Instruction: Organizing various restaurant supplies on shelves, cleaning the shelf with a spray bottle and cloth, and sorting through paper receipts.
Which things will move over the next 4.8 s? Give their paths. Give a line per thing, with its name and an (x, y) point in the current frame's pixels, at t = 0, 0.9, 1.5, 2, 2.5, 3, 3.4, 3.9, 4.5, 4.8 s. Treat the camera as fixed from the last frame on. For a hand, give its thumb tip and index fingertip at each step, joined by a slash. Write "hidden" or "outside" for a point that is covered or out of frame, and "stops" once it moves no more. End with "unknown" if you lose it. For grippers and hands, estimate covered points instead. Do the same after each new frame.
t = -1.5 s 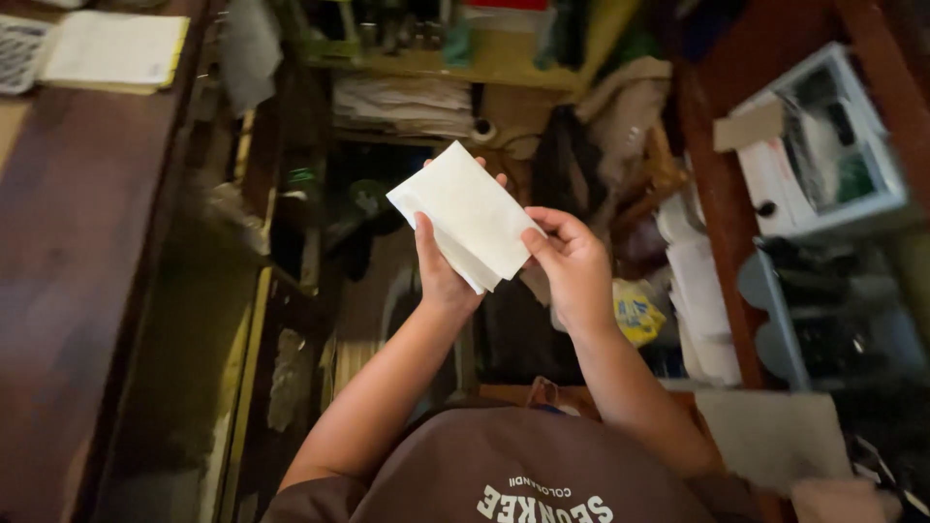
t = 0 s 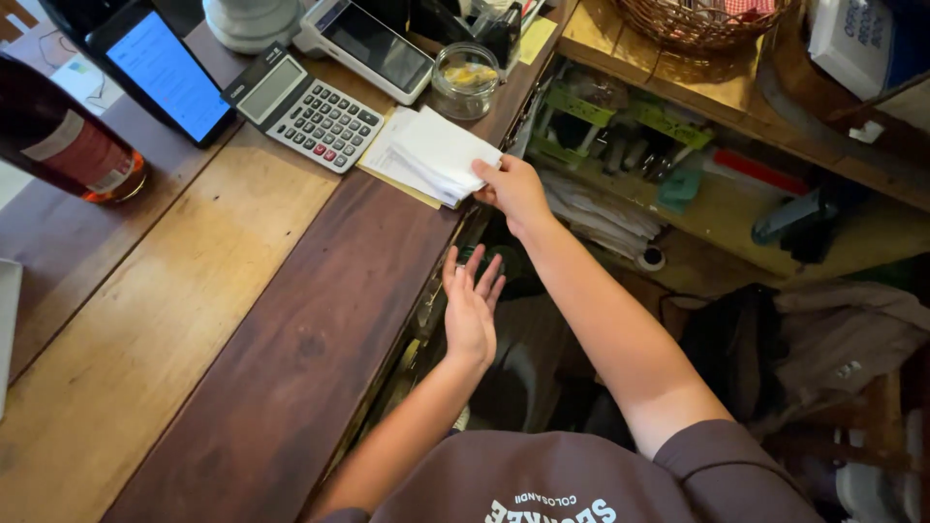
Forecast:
stack of white paper napkins: (442, 153) (461, 148) stops
pale green capped shaker: hidden hidden outside outside outside outside hidden outside (393, 201) (375, 190)
pale green capped shaker: hidden hidden hidden hidden outside outside hidden outside (535, 268) (415, 220)
left hand: (459, 269)/(456, 246) (727, 395)/(753, 398) outside outside outside outside outside outside (430, 221)/(377, 191) (398, 207)/(350, 186)
right hand: (477, 162)/(474, 160) (737, 412)/(743, 401) outside outside unknown

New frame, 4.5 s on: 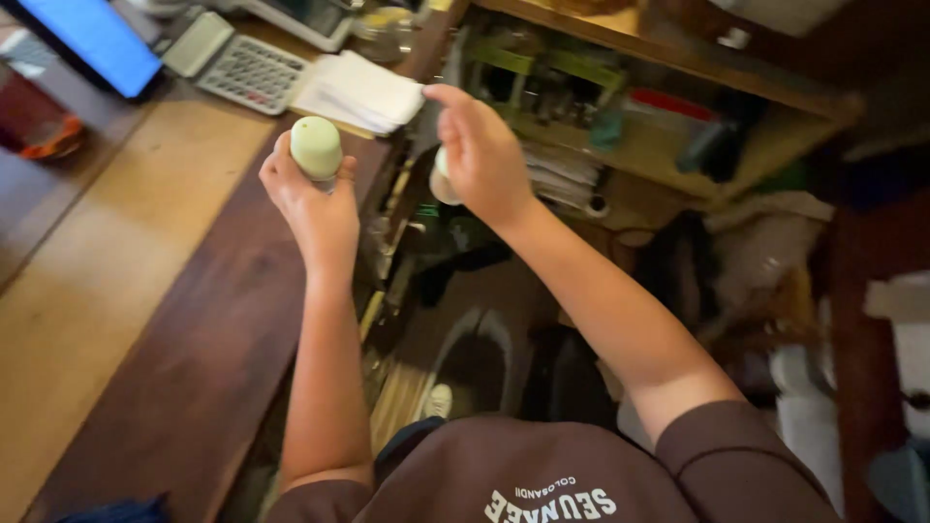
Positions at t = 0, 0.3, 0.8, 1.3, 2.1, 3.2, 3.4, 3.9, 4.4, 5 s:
pale green capped shaker: (315, 150) (303, 150) (306, 139) (304, 131) hidden hidden hidden hidden hidden (326, 130)
pale green capped shaker: (443, 176) (335, 161) (340, 132) (356, 137) hidden hidden hidden hidden hidden (381, 143)
empty wine glass: hidden hidden hidden hidden hidden outside outside hidden outside (576, 213)
left hand: (352, 161)/(293, 132) (326, 161)/(273, 142) (326, 146)/(270, 130) (323, 152)/(266, 131) (536, 158)/(542, 122) (906, 435)/(918, 432) (909, 433)/outside (892, 423)/(900, 419) (754, 344)/(786, 345) (365, 284)/(351, 262)
right hand: (446, 121)/(432, 93) (326, 125)/(299, 89) (325, 143)/(336, 84) (351, 169)/(378, 106) outside outside outside outside outside (512, 244)/(515, 242)

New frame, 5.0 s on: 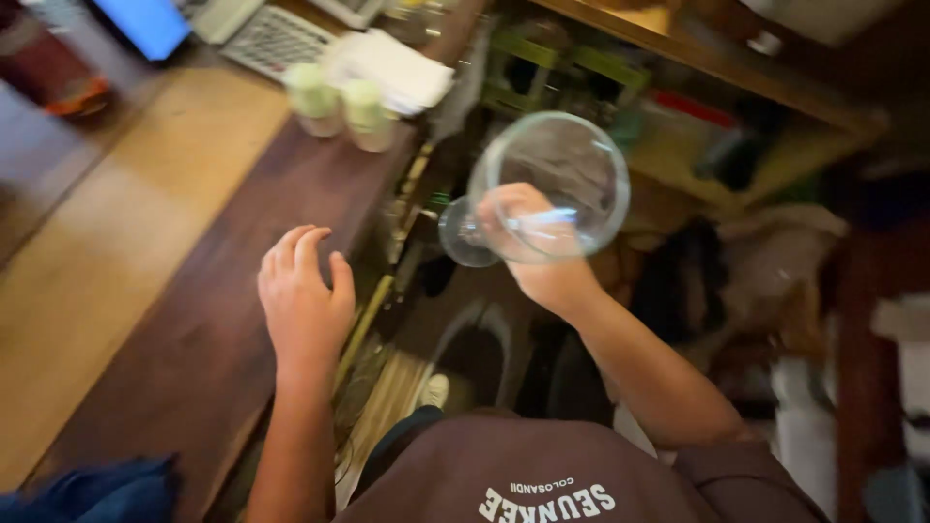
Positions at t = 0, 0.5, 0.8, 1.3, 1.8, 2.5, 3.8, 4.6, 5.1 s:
empty wine glass: (541, 192) (239, 94) (212, 68) (172, 64) stops
wine glass holding a corkscrew: hidden hidden hidden hidden hidden hidden outside outside (890, 477)
left hand: (336, 255)/(323, 232) (327, 270)/(305, 245) (324, 269)/(297, 244) (341, 265)/(323, 233) (635, 371)/(652, 358) outside outside outside outside
right hand: (484, 224)/(486, 222) (277, 152)/(271, 140) (241, 127)/(243, 108) (288, 190)/(289, 149) (657, 363)/(659, 349) outside outside outside (790, 455)/(819, 429)

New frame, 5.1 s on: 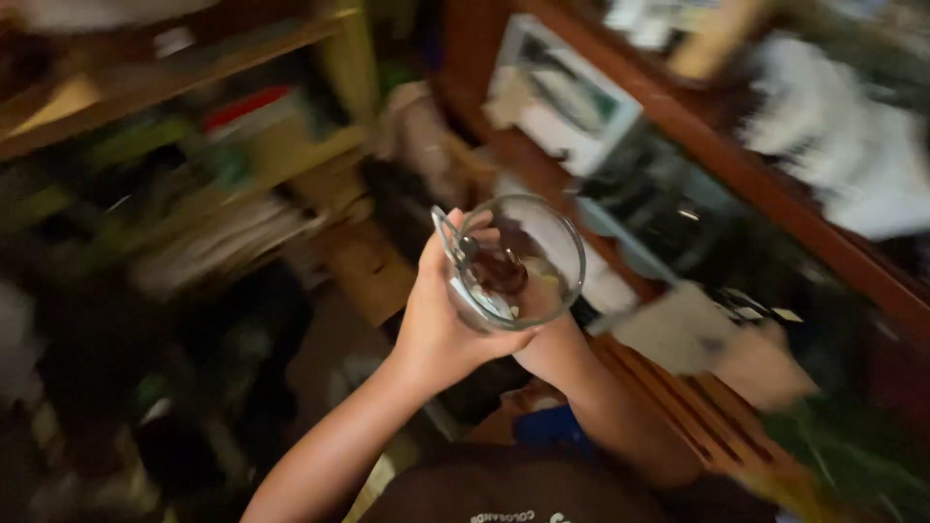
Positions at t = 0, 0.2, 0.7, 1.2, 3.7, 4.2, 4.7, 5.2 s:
wine glass holding a corkscrew: (509, 267) (342, 308) outside outside hidden hidden hidden hidden
left hand: (534, 332)/(459, 211) (409, 355)/(267, 272) outside outside unknown
right hand: (478, 307)/(471, 274) (366, 350)/(344, 319) (225, 469)/(189, 466) (220, 425)/(194, 425) outside outside outside outside

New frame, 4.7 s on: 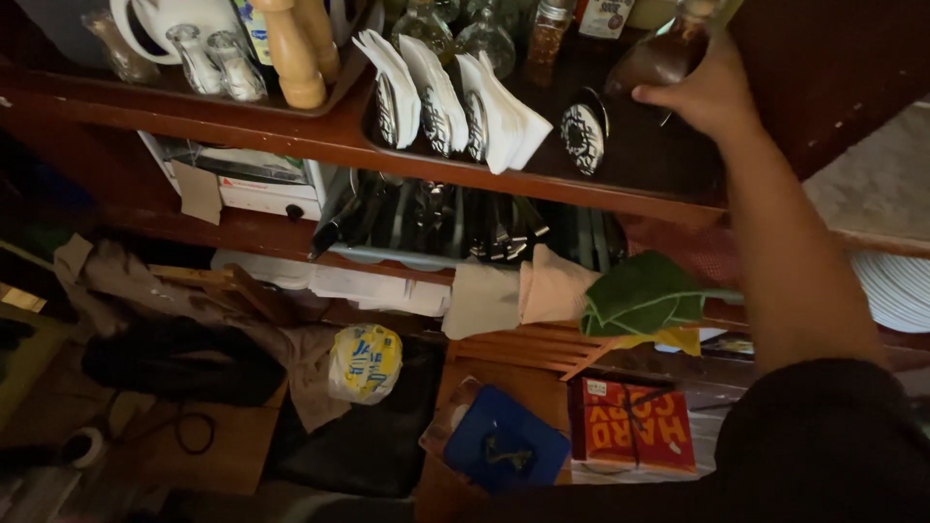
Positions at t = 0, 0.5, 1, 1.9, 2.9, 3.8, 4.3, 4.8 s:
square corked bottle of brown powder: (661, 58) (669, 137) (445, 394) outside outside hidden hidden hidden
right hand: (642, 94)/(697, 27) (641, 197)/(713, 79) (467, 443)/(456, 320) outside outside outside outside (537, 311)/(554, 253)

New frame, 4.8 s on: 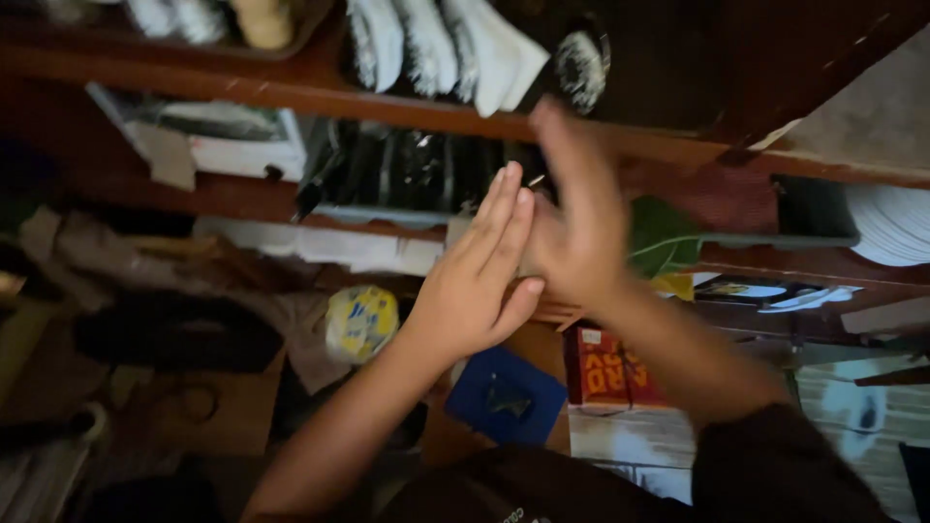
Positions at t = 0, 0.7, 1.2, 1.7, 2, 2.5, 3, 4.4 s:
amaretto bottle with yellow cap: hidden outside outside outside outside (597, 179) (238, 494) outside
left hand: (533, 282)/(525, 197) (464, 271)/(445, 205) (459, 274)/(437, 210) (462, 294)/(439, 223) (474, 323)/(461, 250) (431, 375)/(404, 301) outside outside
right hand: (538, 186)/(555, 114) outside outside outside outside (583, 240)/(582, 186) (292, 496)/(259, 458) outside

